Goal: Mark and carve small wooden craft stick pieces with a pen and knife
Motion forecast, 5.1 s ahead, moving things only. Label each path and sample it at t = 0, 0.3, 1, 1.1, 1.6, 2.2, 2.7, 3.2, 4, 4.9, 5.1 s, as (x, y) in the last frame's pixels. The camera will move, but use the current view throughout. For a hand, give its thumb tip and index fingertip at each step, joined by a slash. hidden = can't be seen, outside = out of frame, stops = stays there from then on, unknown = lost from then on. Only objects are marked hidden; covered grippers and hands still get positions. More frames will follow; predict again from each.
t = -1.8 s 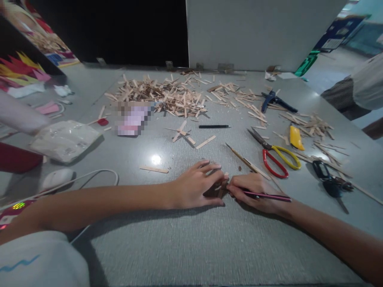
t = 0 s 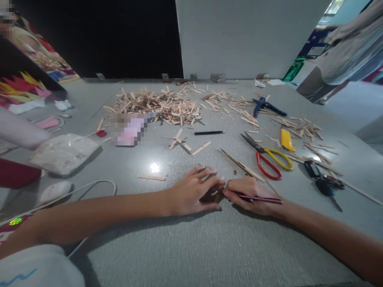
dark red striped pen: (253, 198) (252, 198) (252, 196) (251, 197) (250, 196) (252, 195) (254, 192) (251, 193) (254, 187) (245, 184) (244, 176)
wooden craft stick: (219, 192) (219, 192) (219, 191) (218, 192) (218, 192) (219, 192) (220, 191) (219, 192) (213, 190) (216, 176) (216, 177)
left hand: (222, 213)/(223, 184) (221, 214)/(222, 183) (221, 213)/(221, 183) (221, 213)/(221, 184) (220, 212)/(221, 183) (221, 216)/(223, 183) (222, 215)/(224, 184) (218, 207)/(222, 183) (206, 189)/(214, 188) (213, 194)/(213, 195) (211, 193)/(212, 196)
right hand: (224, 193)/(229, 203) (224, 193)/(230, 203) (224, 191)/(231, 202) (223, 193)/(229, 202) (221, 192)/(227, 200) (223, 190)/(231, 203) (223, 188)/(230, 201) (222, 189)/(226, 199) (225, 181)/(228, 191) (233, 171)/(228, 157) (240, 167)/(237, 146)

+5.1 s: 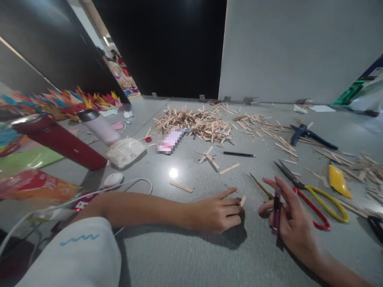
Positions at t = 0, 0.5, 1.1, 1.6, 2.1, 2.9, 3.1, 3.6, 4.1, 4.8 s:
dark red striped pen: (277, 210) (272, 189) (274, 187) (268, 192) (272, 190) (263, 199) (261, 201) (259, 200) stops
wooden craft stick: (242, 203) (242, 203) (243, 205) (242, 201) (232, 193) (227, 165) (228, 166) stops
left hand: (236, 219)/(235, 222) (237, 219)/(237, 220) (238, 217)/(242, 219) (241, 220)/(239, 215) (217, 189)/(220, 192) (231, 174)/(228, 173) (231, 176)/(229, 172) stops
right hand: (273, 199)/(272, 175) (265, 201)/(269, 176) (259, 204)/(252, 182) (264, 203)/(252, 185) (265, 203)/(257, 185) (264, 203)/(252, 191) (261, 204)/(252, 193) (261, 203)/(251, 194) stops

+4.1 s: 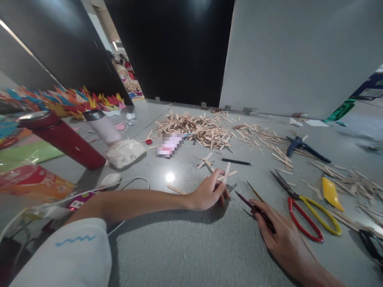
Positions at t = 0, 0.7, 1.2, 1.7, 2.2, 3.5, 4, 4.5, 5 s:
dark red striped pen: (254, 210) (254, 210) (262, 208) (261, 203) (255, 207) (254, 207) (254, 207) (256, 210) (256, 211)
wooden craft stick: (226, 175) (226, 175) (227, 174) (230, 177) (230, 177) (234, 180) (234, 181) (235, 183) (235, 185)
left hand: (229, 184)/(228, 179) (230, 184)/(227, 179) (233, 184)/(227, 181) (233, 185)/(230, 184) (232, 187)/(234, 177) (230, 190)/(237, 182) (228, 195)/(238, 174) (230, 197)/(239, 177) (229, 198)/(243, 182)
right hand: (257, 211)/(247, 203) (257, 212)/(247, 204) (260, 210)/(253, 204) (263, 211)/(249, 199) (258, 214)/(245, 200) (258, 213)/(245, 200) (259, 214)/(247, 201) (261, 218)/(251, 197) (263, 220)/(250, 200)

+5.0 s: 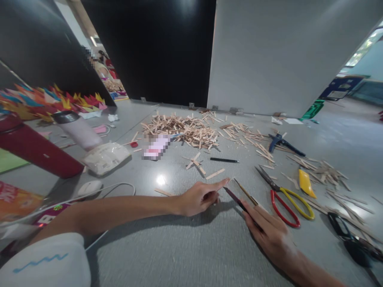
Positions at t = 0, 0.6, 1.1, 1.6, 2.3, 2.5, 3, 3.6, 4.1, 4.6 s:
dark red striped pen: (242, 206) (241, 207) (246, 202) (267, 213) (265, 215) (266, 218) (273, 229) (268, 242) stops
wooden craft stick: (222, 183) (222, 185) (213, 184) (225, 217) (223, 236) (224, 233) (224, 227) (227, 230) stops
left hand: (217, 196)/(230, 179) (215, 198)/(224, 181) (214, 186)/(217, 181) (219, 216)/(218, 214) (220, 221)/(218, 225) (222, 220)/(220, 222) (226, 220)/(222, 219) (229, 247)/(234, 219) (228, 244)/(237, 222) (232, 253)/(243, 223)
right hand: (248, 214)/(236, 196) (246, 208)/(231, 199) (249, 206)/(242, 200) (270, 209)/(260, 212) (249, 205)/(242, 205) (247, 206)/(243, 208) (246, 207)/(243, 209) (231, 226)/(238, 238) (229, 223)/(239, 243) (230, 223)/(239, 245)

